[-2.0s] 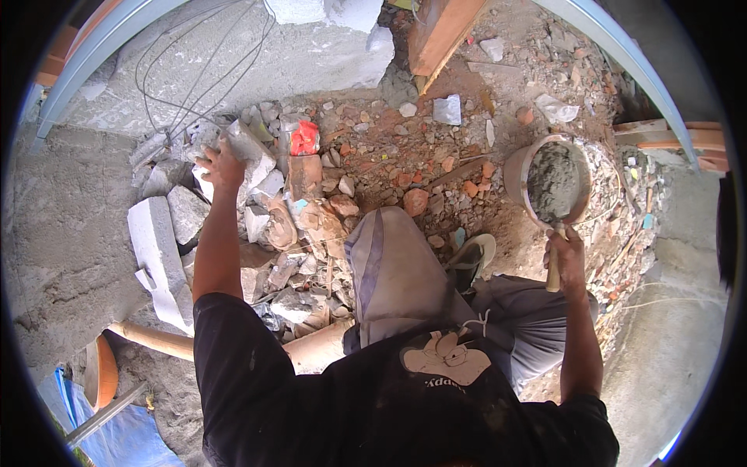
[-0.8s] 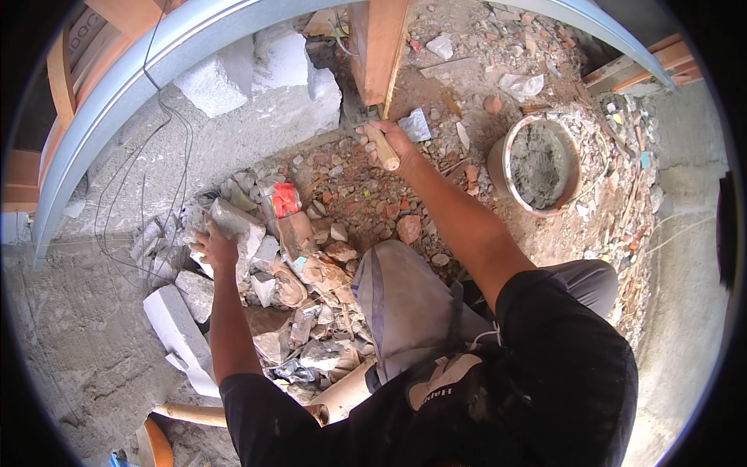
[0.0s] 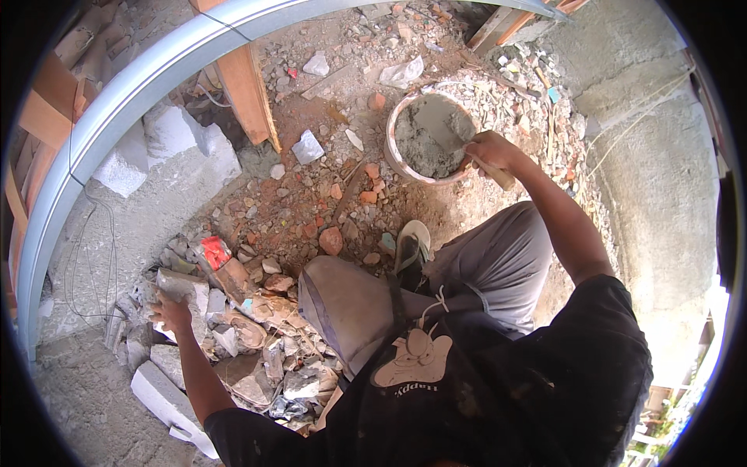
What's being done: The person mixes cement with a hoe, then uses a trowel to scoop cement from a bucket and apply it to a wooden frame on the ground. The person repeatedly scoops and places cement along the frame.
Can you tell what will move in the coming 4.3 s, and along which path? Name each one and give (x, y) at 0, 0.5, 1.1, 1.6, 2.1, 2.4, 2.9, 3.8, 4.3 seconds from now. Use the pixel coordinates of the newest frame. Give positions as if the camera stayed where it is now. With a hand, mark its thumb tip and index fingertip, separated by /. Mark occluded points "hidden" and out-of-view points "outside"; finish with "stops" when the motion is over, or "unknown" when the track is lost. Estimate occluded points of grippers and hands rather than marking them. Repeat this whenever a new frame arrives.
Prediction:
wooden-handled trowel: (458, 142) (457, 143) (431, 155) (455, 151) (480, 162) (443, 157) (430, 173) (305, 196) (268, 177)
right hand: (463, 152)/(465, 157) (460, 150)/(459, 138) (430, 154)/(425, 160) (458, 162)/(464, 155) (481, 167)/(486, 176) (446, 155)/(444, 163) (435, 190)/(430, 187) (315, 187)/(314, 199) (279, 175)/(268, 186)

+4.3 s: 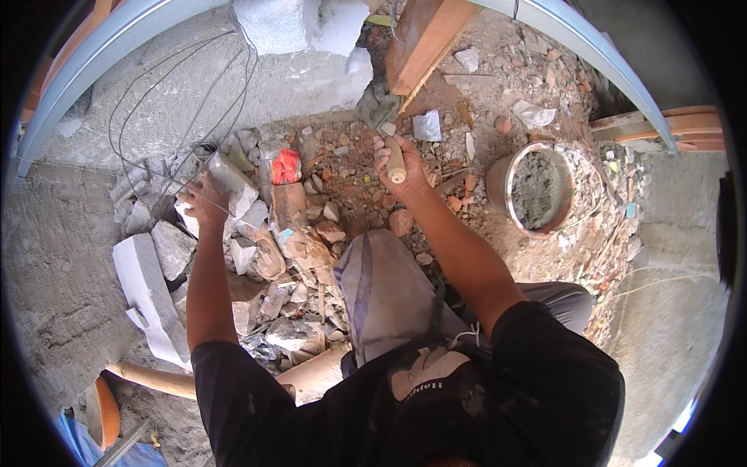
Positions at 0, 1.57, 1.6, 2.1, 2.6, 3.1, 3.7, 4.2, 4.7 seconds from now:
wooden-handled trowel: (385, 128) (429, 204) (439, 207) (489, 214) (484, 195) (496, 183) (511, 165) (546, 213) (546, 213)
small orange brick shard: hidden hidden hidden hidden (402, 205) (404, 189) (360, 197) (354, 196) (414, 202)
left hand: (226, 195)/(202, 166) (227, 188)/(206, 162) (227, 187)/(206, 162) (320, 256)/(311, 256) (414, 217)/(406, 198) (413, 205)/(406, 192) (359, 205)/(360, 199) (361, 210)/(353, 195) (423, 217)/(408, 190)
right hand: (396, 133)/(380, 136) (438, 221)/(437, 219) (448, 228)/(447, 224) (504, 241)/(501, 225) (501, 230)/(500, 211) (511, 218)/(508, 201) (532, 209)/(536, 186) (571, 214)/(578, 204) (576, 261)/(571, 262)

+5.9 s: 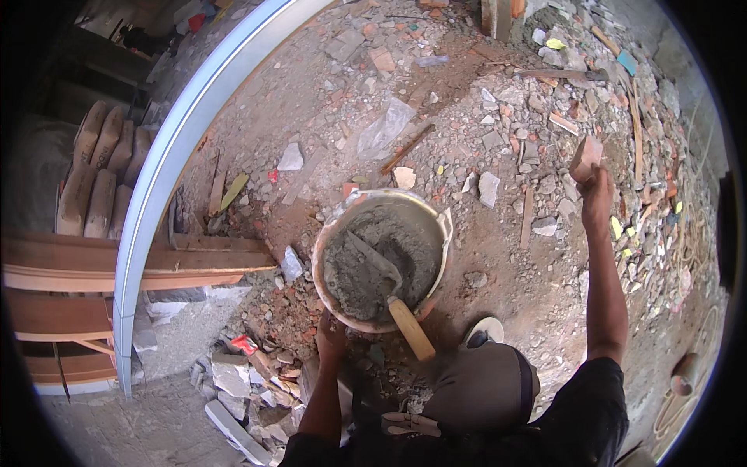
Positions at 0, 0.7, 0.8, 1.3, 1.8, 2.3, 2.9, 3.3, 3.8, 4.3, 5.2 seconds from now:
wooden-handled trowel: (392, 290) (392, 290) (392, 290) (392, 290) (392, 290) (392, 290) (392, 290) (392, 290) (392, 290) (400, 290) (435, 243)
rectangular pinkish brick chunk: (587, 158) (255, 344) (248, 331) (243, 291) (244, 274) (245, 266) (244, 266) (246, 265) (250, 262) (246, 267) (240, 274)
left hand: (343, 320)/(332, 310) (265, 355)/(268, 339) (259, 343)/(261, 328) (255, 297)/(257, 289) (254, 278)/(256, 272) (252, 267)/(256, 264) (255, 267)/(257, 269) (257, 265)/(261, 266) (259, 259)/(265, 262) (254, 266)/(262, 268) (360, 278)/(368, 275)
right hand: (596, 167)/(590, 159) (276, 340)/(278, 320) (266, 328)/(269, 314) (257, 290)/(258, 282) (282, 299)/(284, 295) (304, 317)/(310, 313) (306, 328)/(314, 325) (294, 334)/(298, 328) (338, 314)/(338, 306) (393, 323)/(407, 285) (444, 268)/(448, 247)

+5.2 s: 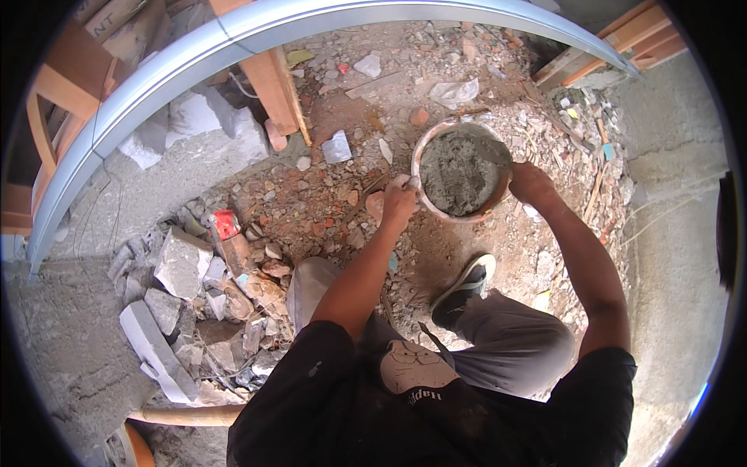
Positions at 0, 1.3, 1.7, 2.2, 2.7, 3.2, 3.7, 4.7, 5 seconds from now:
wooden-handled trowel: (502, 169) (466, 208) (317, 218) (257, 179) (272, 161) (274, 148) (272, 151) (279, 161) (277, 157)
left hand: (415, 181)/(416, 183) (320, 211)/(320, 212) (317, 269)/(304, 264) stops
right hand: (512, 183)/(511, 173) (473, 223)/(460, 220) (335, 238)/(321, 230) (269, 187)/(255, 187) (293, 158)/(268, 165) (296, 147)/(271, 150) (291, 152)/(266, 156) (299, 160)/(275, 165) (298, 156)/(274, 162)

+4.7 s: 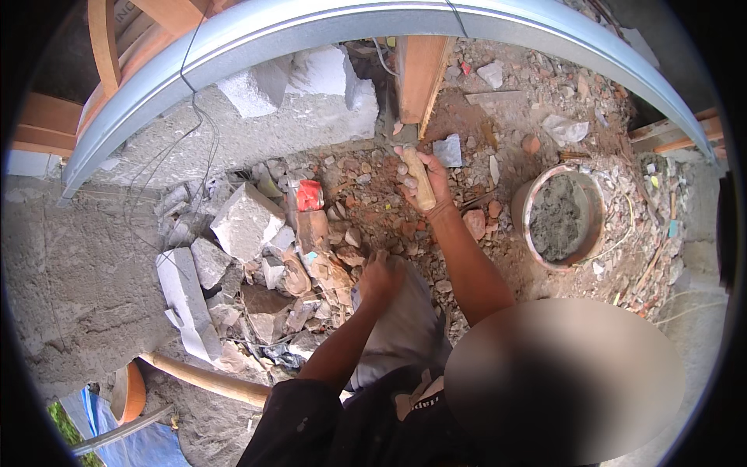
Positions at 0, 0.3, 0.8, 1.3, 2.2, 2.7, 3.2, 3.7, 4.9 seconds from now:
wooden-handled trowel: (399, 146) (399, 142) (397, 148) (586, 213) (599, 233) (576, 246) (509, 317) (459, 150) (570, 242)
right hand: (422, 153)/(395, 149) (423, 149)/(396, 147) (421, 155)/(393, 154) (600, 247)/(600, 228) (597, 240)/(598, 246) (581, 249)/(573, 256) (522, 328)/(524, 326) (466, 160)/(470, 172) (574, 241)/(577, 248)

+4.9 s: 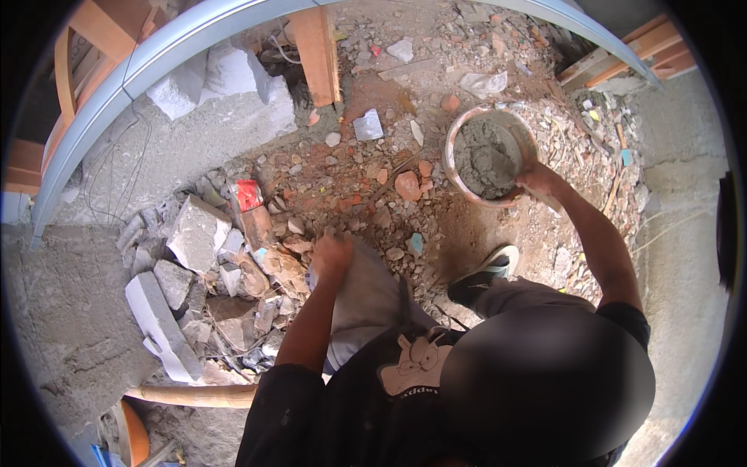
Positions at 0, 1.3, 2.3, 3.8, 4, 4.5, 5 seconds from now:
wooden-handled trowel: (511, 181) (319, 118) (326, 138) (387, 191) stops
left hand: (347, 236)/(334, 233) (349, 236)/(339, 232) (348, 235)/(337, 233) (303, 110)/(307, 114) (302, 115)/(309, 119) (314, 140)/(308, 145) (324, 121)/(314, 123)
right hand: (515, 179)/(520, 185) (318, 120)/(320, 133) (329, 140)/(330, 153) (392, 205)/(389, 209) stops

